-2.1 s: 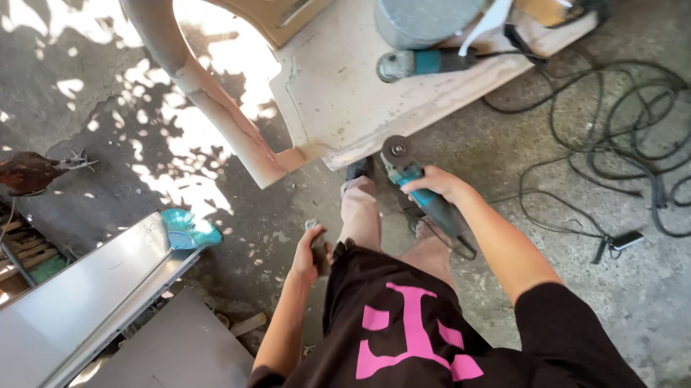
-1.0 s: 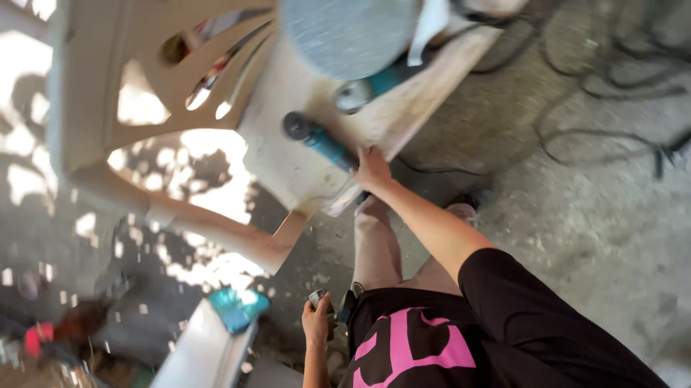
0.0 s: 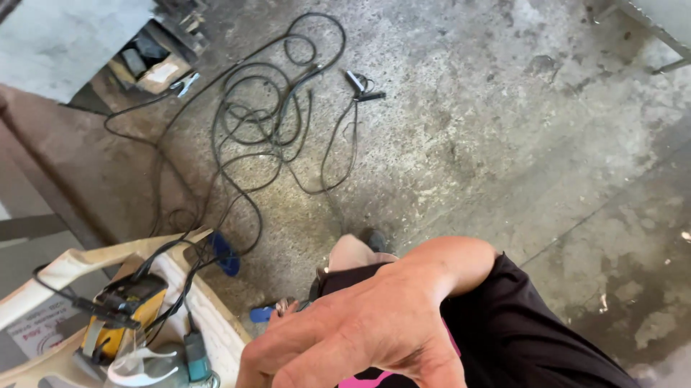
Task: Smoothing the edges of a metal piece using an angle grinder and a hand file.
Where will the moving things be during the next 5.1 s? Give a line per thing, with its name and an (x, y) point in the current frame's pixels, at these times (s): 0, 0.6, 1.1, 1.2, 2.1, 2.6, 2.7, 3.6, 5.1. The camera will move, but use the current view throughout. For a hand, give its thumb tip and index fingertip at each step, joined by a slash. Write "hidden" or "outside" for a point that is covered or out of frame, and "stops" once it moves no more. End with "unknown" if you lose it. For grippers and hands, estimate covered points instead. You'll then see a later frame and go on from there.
small rusty steel backing block: (285, 308) (279, 229) (308, 119) (321, 90) outside outside outside outside outside
left hand: (319, 367)/(310, 366) (287, 224)/(277, 230) (290, 104)/(302, 108) (297, 72)/(313, 80) outside outside outside outside outside
right hand: (426, 370)/(290, 344) outside outside outside outside outside outside outside outside

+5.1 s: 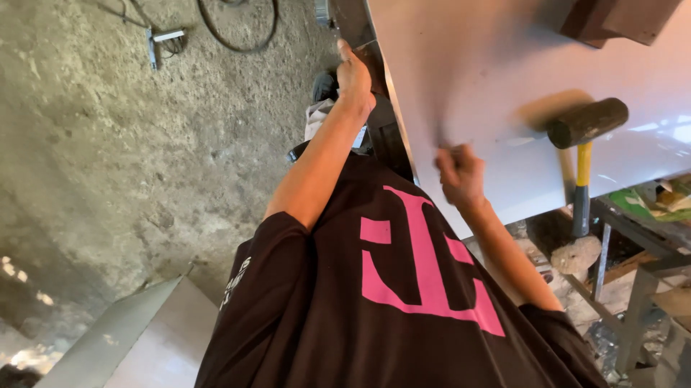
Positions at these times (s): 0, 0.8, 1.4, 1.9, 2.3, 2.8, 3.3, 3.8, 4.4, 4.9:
small rusty steel backing block: (368, 65) (367, 66) (355, 30) (347, 30) (340, 31) (356, 33) (366, 63) (372, 69) (377, 87) (382, 96)
long flat steel file with wrapped handle: (443, 124) (416, 97) (441, 56) (428, 55) (409, 49) (404, 62) (408, 106) (419, 125) (455, 144) (440, 165)
left hand: (338, 47)/(361, 65) (341, 41)/(360, 63) (332, 5)/(336, 13) (325, 5)/(340, 6) (319, 1)/(330, 27) (331, 12)/(346, 16) (346, 41)/(357, 43) (353, 49)/(363, 54) (363, 60)/(383, 52) (367, 94)/(384, 84)
right hand: (457, 155)/(460, 166) (423, 150)/(435, 163) (434, 105)/(438, 120) (421, 117)/(426, 128) (414, 107)/(430, 114) (427, 109)/(442, 117) (426, 140)/(446, 148) (431, 151)/(450, 159) (444, 164)/(457, 174) (442, 201)/(455, 204)

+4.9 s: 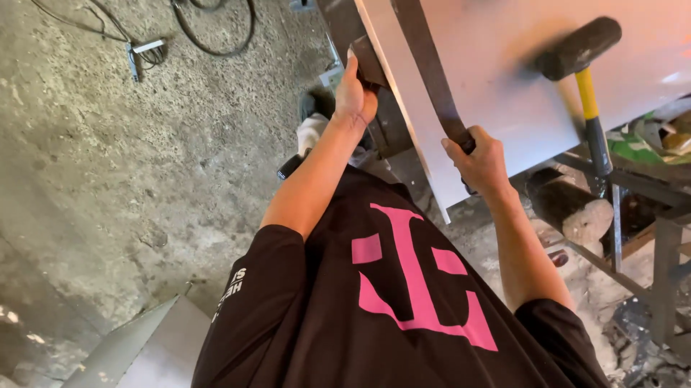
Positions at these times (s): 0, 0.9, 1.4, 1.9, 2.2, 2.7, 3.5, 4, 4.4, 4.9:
small rusty steel backing block: (368, 63) (386, 98) (389, 105) (397, 125) (403, 138) (408, 159) (416, 167) (383, 76) (361, 25) (348, 13)
long flat steel file with wrapped handle: (436, 84) (496, 118) (471, 148) (456, 168) (481, 183) (460, 206) (458, 202) (451, 165) (411, 126) (393, 113)
left hand: (353, 62)/(368, 51) (371, 98)/(380, 86) (376, 104)/(391, 93) (386, 121)/(399, 112) (391, 135)/(402, 125) (399, 155)/(411, 149) (403, 155)/(418, 152) (368, 62)/(386, 59) (384, 27)/(376, 24) outside
right hand: (444, 151)/(458, 155) (479, 175)/(492, 184) (478, 188)/(492, 189) (472, 204)/(494, 208) (483, 219)/(498, 224) (479, 245)/(499, 253) (473, 247)/(488, 255) (457, 204)/(473, 208) (397, 167)/(407, 181) (368, 159)/(383, 171)

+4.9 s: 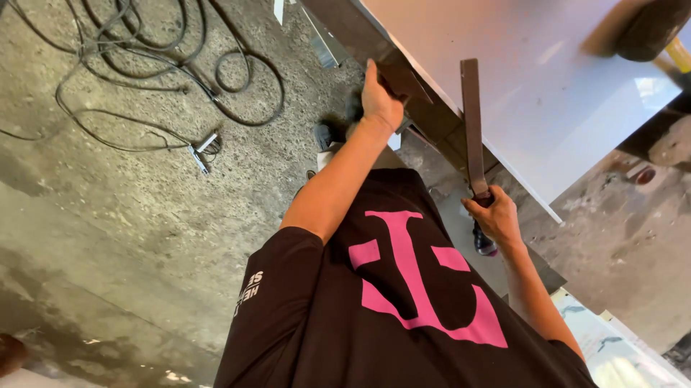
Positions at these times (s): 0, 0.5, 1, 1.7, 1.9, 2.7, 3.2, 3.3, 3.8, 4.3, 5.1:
small rusty steel backing block: (401, 80) (385, 72) (380, 69) (365, 51) (364, 53) (355, 27) (366, 40) (365, 37) (369, 45) (385, 66) (403, 77)
long flat steel file with wrapped handle: (474, 153) (461, 92) (509, 0) outside (436, 54) outside outside (499, 4) (439, 52) (456, 73) (475, 99)
left hand: (372, 61)/(394, 56) (360, 59)/(381, 49) (355, 63)/(365, 55) (333, 39)/(341, 45) (326, 37)/(344, 21) (324, 17)/(329, 18) (340, 35)/(343, 28) (340, 33)/(350, 25) (348, 42)/(356, 24) (362, 54)/(373, 37) (386, 74)/(395, 58)
right hand: (466, 202)/(482, 206) (487, 136)/(498, 128) (525, 53)/(527, 59) outside (452, 74)/(469, 81) (460, 0)/(471, 9) (476, 38)/(495, 41) (471, 60)/(494, 56) (475, 75)/(497, 69) (490, 101)/(512, 101) (502, 124)/(526, 121)

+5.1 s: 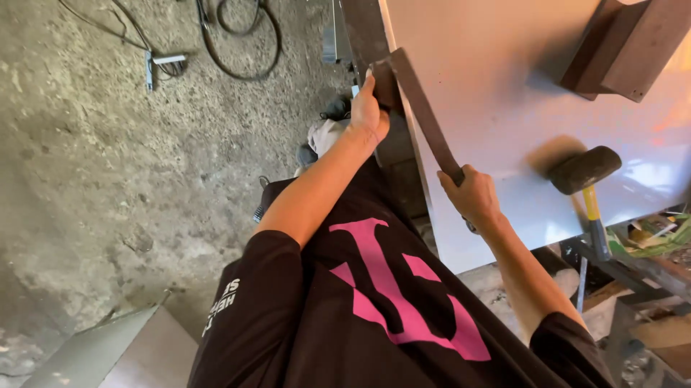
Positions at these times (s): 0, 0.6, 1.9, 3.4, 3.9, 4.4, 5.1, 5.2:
small rusty steel backing block: (384, 84) (401, 104) (374, 26) outside outside outside outside outside
long flat steel file with wrapped handle: (432, 134) (446, 148) (451, 81) (439, 74) (403, 4) outside outside outside
left hand: (371, 71)/(386, 62) (381, 87)/(397, 79) (354, 11)/(372, 9) outside outside outside outside outside
right hand: (443, 168)/(462, 177) (447, 182)/(460, 190) (443, 124)/(459, 137) (425, 138)/(448, 131) (414, 53)/(424, 64) (416, 5)/(426, 15) outside outside

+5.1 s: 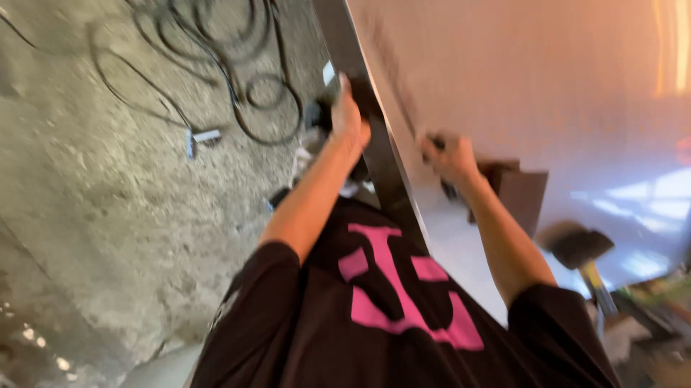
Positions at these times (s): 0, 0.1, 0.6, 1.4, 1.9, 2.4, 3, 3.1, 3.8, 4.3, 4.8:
small rusty steel backing block: (363, 97) (357, 90) (352, 68) (341, 34) (336, 19) (347, 44) (350, 52) (349, 56) (362, 82) (365, 85) (362, 96)
long flat steel file with wrapped handle: (406, 108) (438, 81) (409, 65) outside outside (455, 18) (438, 77) (400, 91) (422, 115) (400, 139) (401, 147)
left hand: (344, 89)/(360, 83) (337, 63)/(353, 70) (335, 57)/(352, 61) (316, 10)/(332, 17) (312, 3)/(332, 11) (324, 32)/(342, 28) (335, 43)/(351, 32) (334, 47)/(352, 37) (347, 65)/(365, 55) (349, 79)/(365, 72) (352, 88)/(369, 76)
right hand: (421, 141)/(426, 149) (441, 119)/(443, 134) (423, 111)/(430, 118) (450, 11)/(450, 30) (444, 28)/(456, 45) (431, 81)/(440, 87) (437, 109)/(445, 116) (437, 137)/(443, 135) (419, 179)/(430, 160) (421, 183)/(431, 184) (416, 192)/(437, 192)

